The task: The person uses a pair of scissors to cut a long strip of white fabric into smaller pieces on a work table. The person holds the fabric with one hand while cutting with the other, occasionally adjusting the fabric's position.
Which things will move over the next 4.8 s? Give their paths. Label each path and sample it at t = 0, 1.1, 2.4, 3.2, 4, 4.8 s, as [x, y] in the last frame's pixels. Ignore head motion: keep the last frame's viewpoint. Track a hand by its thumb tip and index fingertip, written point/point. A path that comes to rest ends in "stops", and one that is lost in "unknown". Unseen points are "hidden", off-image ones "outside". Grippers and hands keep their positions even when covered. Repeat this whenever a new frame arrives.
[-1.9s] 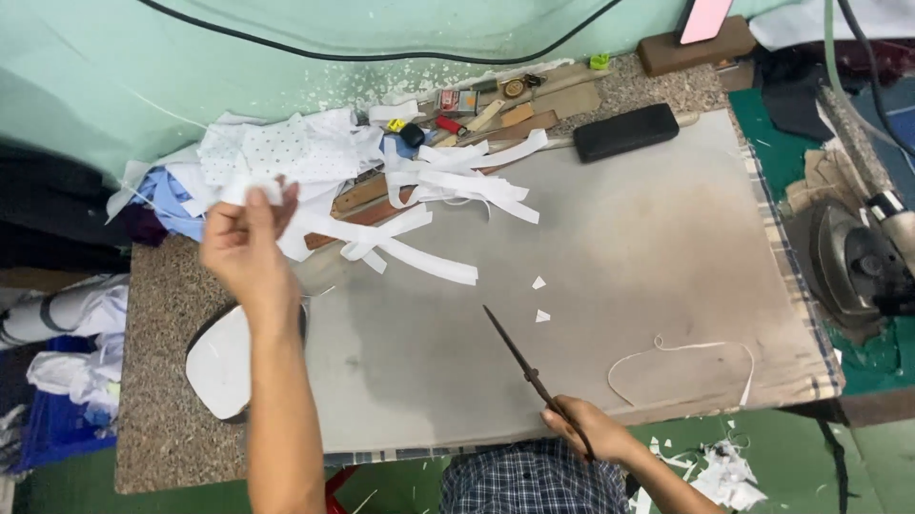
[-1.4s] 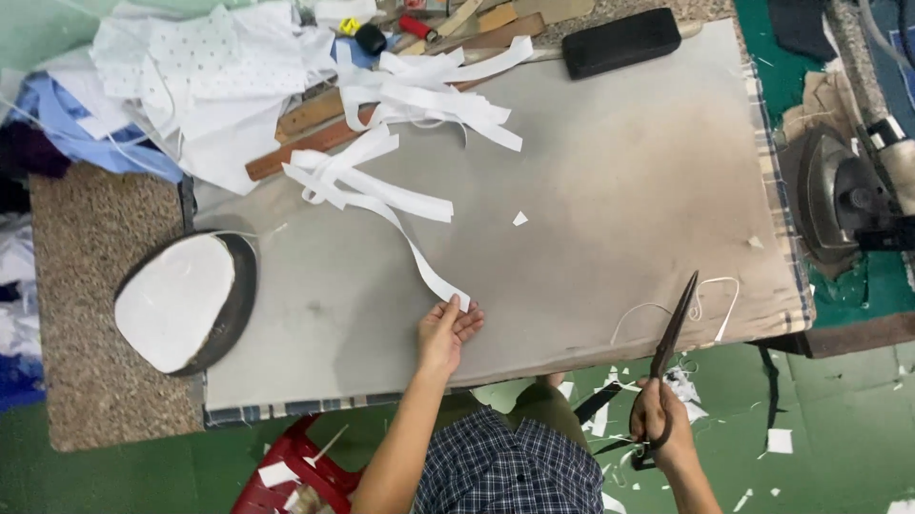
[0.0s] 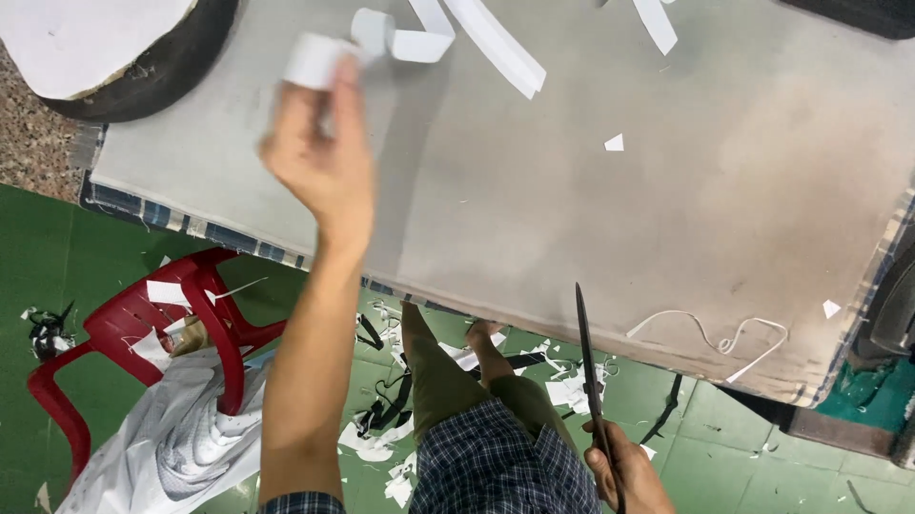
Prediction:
large dark tailor's scissors: [593, 393] [565, 370] [637, 397] [594, 371] [575, 405] [551, 424]
long white fabric strip: [393, 36] [442, 161] [413, 139] [540, 309] [537, 245] [534, 241]
left hand: [346, 71]/[333, 58] [492, 322]/[486, 261] [488, 269]/[490, 257] [559, 214]/[560, 221] [535, 262]/[539, 209] [537, 261]/[541, 212]
right hand: [586, 446]/[580, 434] [577, 414]/[566, 421] [631, 458]/[613, 443] [562, 430]/[567, 409] [580, 471]/[580, 449] [549, 467]/[531, 459]

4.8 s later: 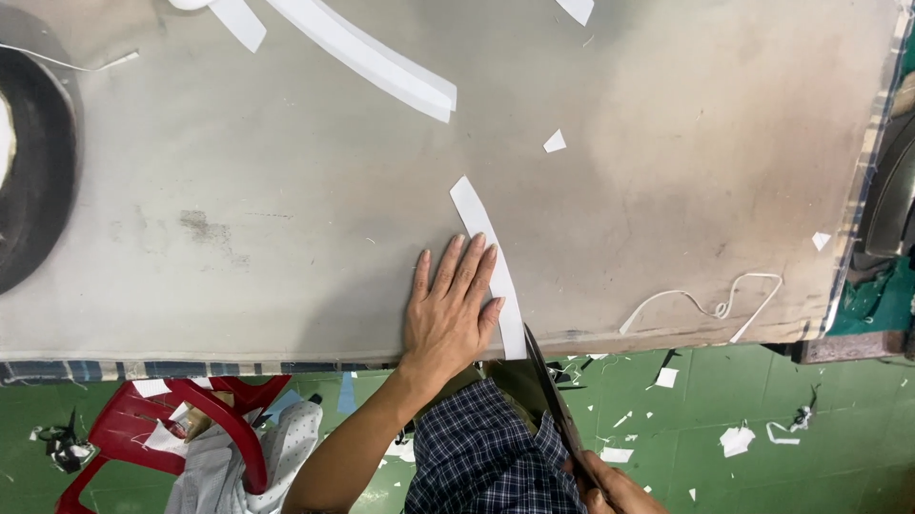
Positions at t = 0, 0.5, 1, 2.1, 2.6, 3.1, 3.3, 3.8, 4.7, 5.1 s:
large dark tailor's scissors: [568, 433] [549, 394] [542, 388] [540, 387] [539, 385] [540, 388] [541, 389] [541, 389] [547, 376] [537, 357]
left hand: [505, 299]/[494, 246] [504, 294]/[494, 245] [501, 294]/[493, 244] [500, 292]/[491, 244] [500, 292]/[491, 243] [500, 292]/[492, 242] [501, 291]/[491, 242] [500, 293]/[492, 243] [486, 270]/[475, 217] [484, 262]/[476, 212]
right hand: [576, 482]/[557, 472] [554, 442]/[531, 444] [543, 444]/[533, 437] [541, 440]/[527, 432] [538, 444]/[528, 435] [539, 444]/[531, 436] [541, 444]/[533, 430] [542, 444]/[536, 435] [568, 432]/[543, 429] [546, 414]/[530, 416]

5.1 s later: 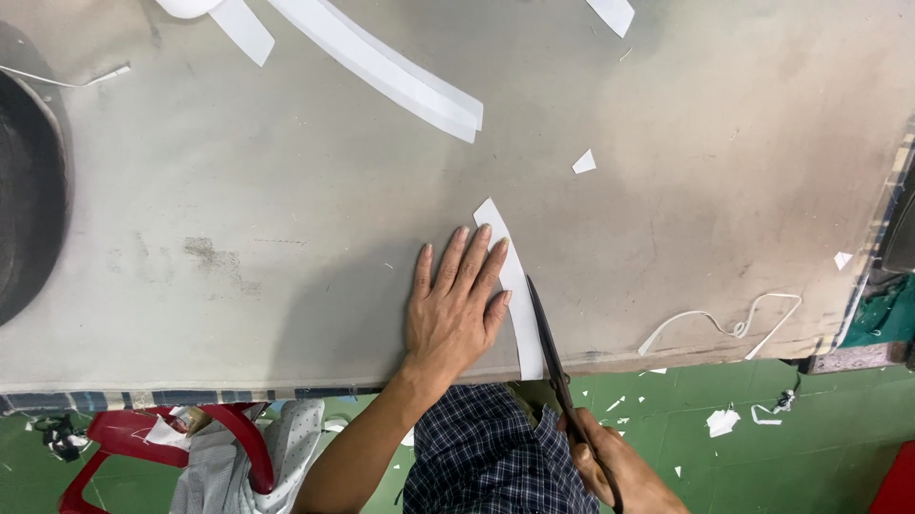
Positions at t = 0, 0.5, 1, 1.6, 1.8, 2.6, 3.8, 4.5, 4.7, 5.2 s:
large dark tailor's scissors: [559, 381] [554, 369] [555, 371] [553, 339] [549, 332] [552, 333] [550, 323] [609, 360] [629, 390] [708, 364]
long white fabric strip: [518, 288] [518, 288] [518, 288] [518, 288] [518, 288] [518, 288] [518, 288] [518, 284] [518, 278] [485, 290]
left hand: [511, 292]/[505, 240] [511, 289]/[504, 238] [509, 289]/[504, 237] [509, 288]/[496, 232] [508, 288]/[494, 232] [508, 286]/[495, 231] [509, 288]/[491, 231] [536, 293]/[500, 209] [539, 271]/[514, 181] [439, 238]/[440, 251]
right hand: [572, 444]/[551, 440] [559, 428]/[544, 423] [560, 429]/[549, 429] [561, 406]/[549, 396] [553, 396]/[543, 383] [557, 393]/[554, 387] [557, 382]/[548, 382] [596, 418]/[590, 411] [606, 441]/[594, 430] [658, 413]/[668, 392]

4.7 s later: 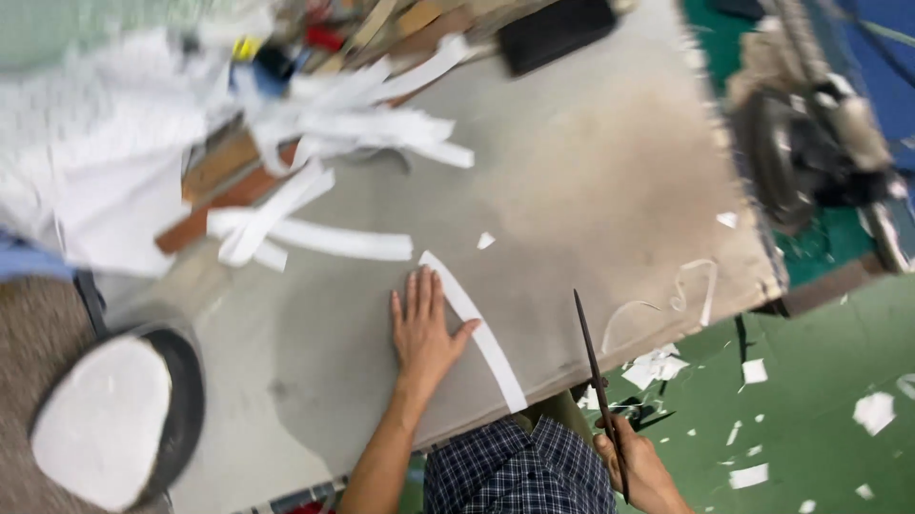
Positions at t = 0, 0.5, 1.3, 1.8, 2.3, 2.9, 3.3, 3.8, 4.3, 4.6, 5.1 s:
large dark tailor's scissors: [598, 383] [647, 340] [607, 151] [615, 162] [615, 162] [615, 162] [617, 152] [610, 171] [654, 388] [611, 418] [599, 400]
long white fabric strip: [480, 331] [454, 347] [383, 343] [337, 341] [403, 341] [538, 357] [423, 327] [411, 330] stops
small white fabric scrap: [486, 240] [486, 240] [486, 240] [619, 274] hidden hidden hidden hidden hidden hidden hidden
left hand: [480, 320]/[435, 272] [391, 322]/[400, 330] unknown
right hand: [598, 431]/[596, 429] [630, 394]/[644, 375] [574, 220]/[583, 186] [566, 299]/[570, 271] [646, 411]/[628, 402] [647, 314]/[639, 316] [613, 217]/[617, 196] [631, 238]/[633, 195] [662, 439]/[640, 409] [637, 476]/[623, 461] [626, 445]/[607, 451]

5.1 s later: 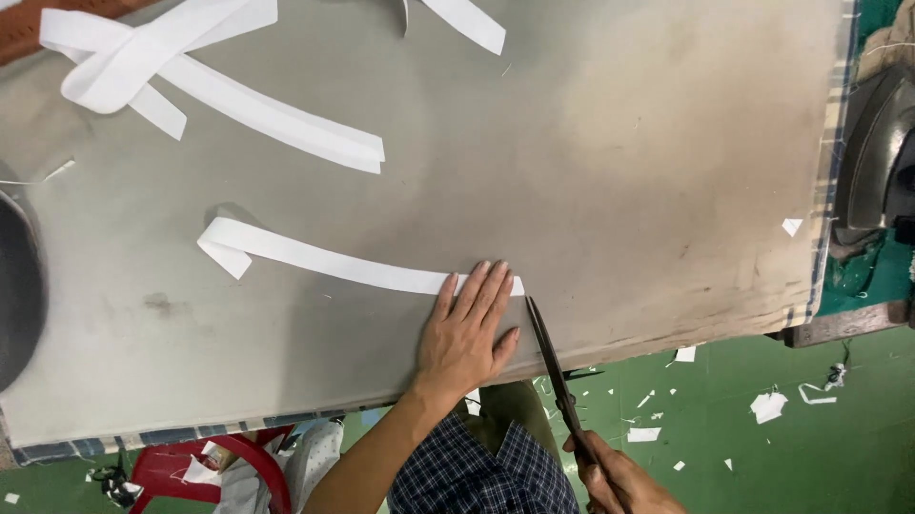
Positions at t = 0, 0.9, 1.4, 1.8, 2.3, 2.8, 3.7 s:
large dark tailor's scissors: [566, 401] [552, 391] [640, 408] [745, 405] outside outside [737, 490]
long white fabric strip: [357, 270] [357, 270] [365, 275] [730, 440] [792, 489] [764, 503] outside
left hand: [520, 329]/[511, 274] [519, 331]/[510, 274] [503, 304]/[488, 290] [850, 510]/[793, 449] outside outside outside
right hand: [582, 461]/[556, 454] [557, 452]/[545, 446] [613, 484]/[611, 448] [718, 508]/[710, 445] outside outside outside

